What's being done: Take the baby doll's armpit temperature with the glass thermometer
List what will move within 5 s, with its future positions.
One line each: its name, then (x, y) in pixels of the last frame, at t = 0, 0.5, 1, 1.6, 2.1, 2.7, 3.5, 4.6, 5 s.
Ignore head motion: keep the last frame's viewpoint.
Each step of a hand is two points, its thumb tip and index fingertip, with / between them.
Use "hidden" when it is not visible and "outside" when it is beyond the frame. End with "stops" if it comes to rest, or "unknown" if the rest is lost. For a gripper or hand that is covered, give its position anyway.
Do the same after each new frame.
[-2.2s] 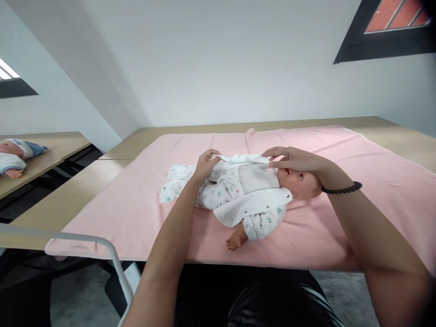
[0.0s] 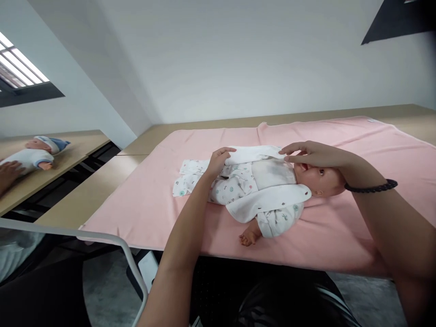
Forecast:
left hand: (229, 156)/(235, 152) (231, 155)/(231, 144) (230, 156)/(231, 147) (231, 157)/(233, 151) (231, 159)/(232, 151) (230, 158)/(233, 154) (235, 159)/(238, 160) stops
right hand: (286, 160)/(280, 155) (287, 155)/(281, 146) (286, 156)/(282, 147) (279, 204)/(263, 198) (275, 205)/(264, 202) unknown

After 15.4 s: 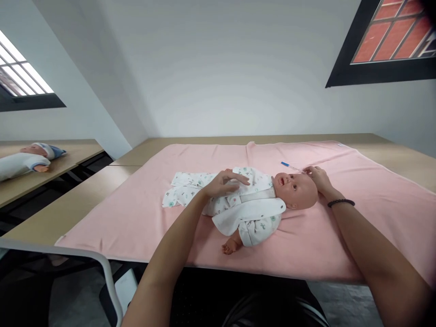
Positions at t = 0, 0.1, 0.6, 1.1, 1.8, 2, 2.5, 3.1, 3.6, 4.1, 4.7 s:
left hand: (241, 188)/(248, 187) (237, 184)/(241, 182) (234, 198)/(232, 195) (220, 207)/(231, 198) (220, 208)/(227, 202) (215, 214)/(230, 207) (222, 219)/(228, 207) (234, 193)/(236, 193) (231, 187)/(228, 186) (227, 184)/(225, 181) (217, 193)/(228, 187)
right hand: (304, 171)/(303, 171) (304, 167)/(303, 165) (268, 195)/(263, 191) (279, 217)/(265, 198) (281, 204)/(274, 201) (275, 199)/(273, 198) (261, 182)/(281, 193) (258, 187)/(278, 195) (266, 182)/(269, 187) (271, 183)/(270, 180) (270, 186)/(270, 186)

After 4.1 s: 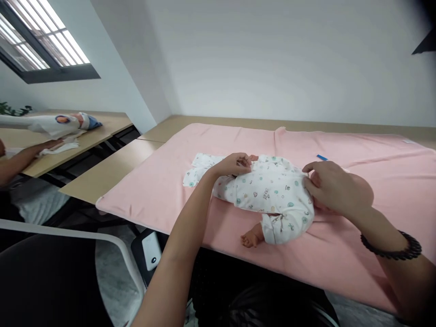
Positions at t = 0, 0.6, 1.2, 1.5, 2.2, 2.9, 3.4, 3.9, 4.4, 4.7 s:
glass thermometer with blue end: (327, 161) (327, 161) (327, 161) (327, 161) (328, 160) (329, 160) (323, 141) (282, 157) (307, 155) (309, 160)
left hand: (252, 172)/(249, 168) (238, 180)/(251, 175) (242, 190)/(252, 180) (249, 181)/(250, 177) (252, 141)/(248, 147) (270, 157)/(266, 159) (275, 166)/(274, 170) (272, 168)/(274, 171) (250, 151)/(247, 152) (254, 149)/(249, 152)
right hand: (306, 178)/(304, 175) (304, 181)/(302, 181) (327, 209)/(321, 212) (316, 194)/(307, 194) (307, 167)/(296, 168) (334, 164)/(334, 163) (331, 146)/(331, 149) (297, 158)/(296, 158) (315, 160)/(319, 158) (302, 157)/(304, 156)

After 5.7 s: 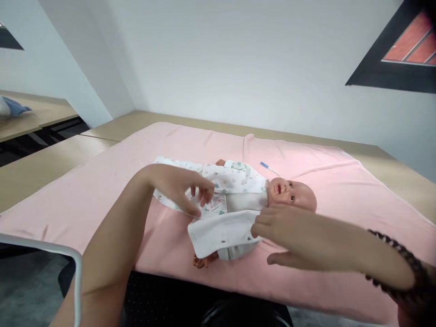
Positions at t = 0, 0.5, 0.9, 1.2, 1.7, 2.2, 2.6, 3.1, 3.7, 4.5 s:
left hand: (198, 218)/(205, 208) (199, 239)/(210, 240) (203, 202)/(192, 207) (236, 178)/(234, 176) (262, 190)/(264, 192) (263, 194)/(264, 191) (259, 192)/(264, 191) (258, 193)/(264, 190) (259, 192)/(265, 187) (251, 181)/(250, 185)
right hand: (269, 253)/(259, 244) (275, 215)/(273, 221) (270, 186)/(270, 191) (270, 188)/(269, 191) (268, 191)/(267, 193) (268, 188)/(268, 190) (268, 188)/(267, 188) (268, 188)/(268, 189) (267, 187)/(268, 188) (264, 190)/(267, 188)

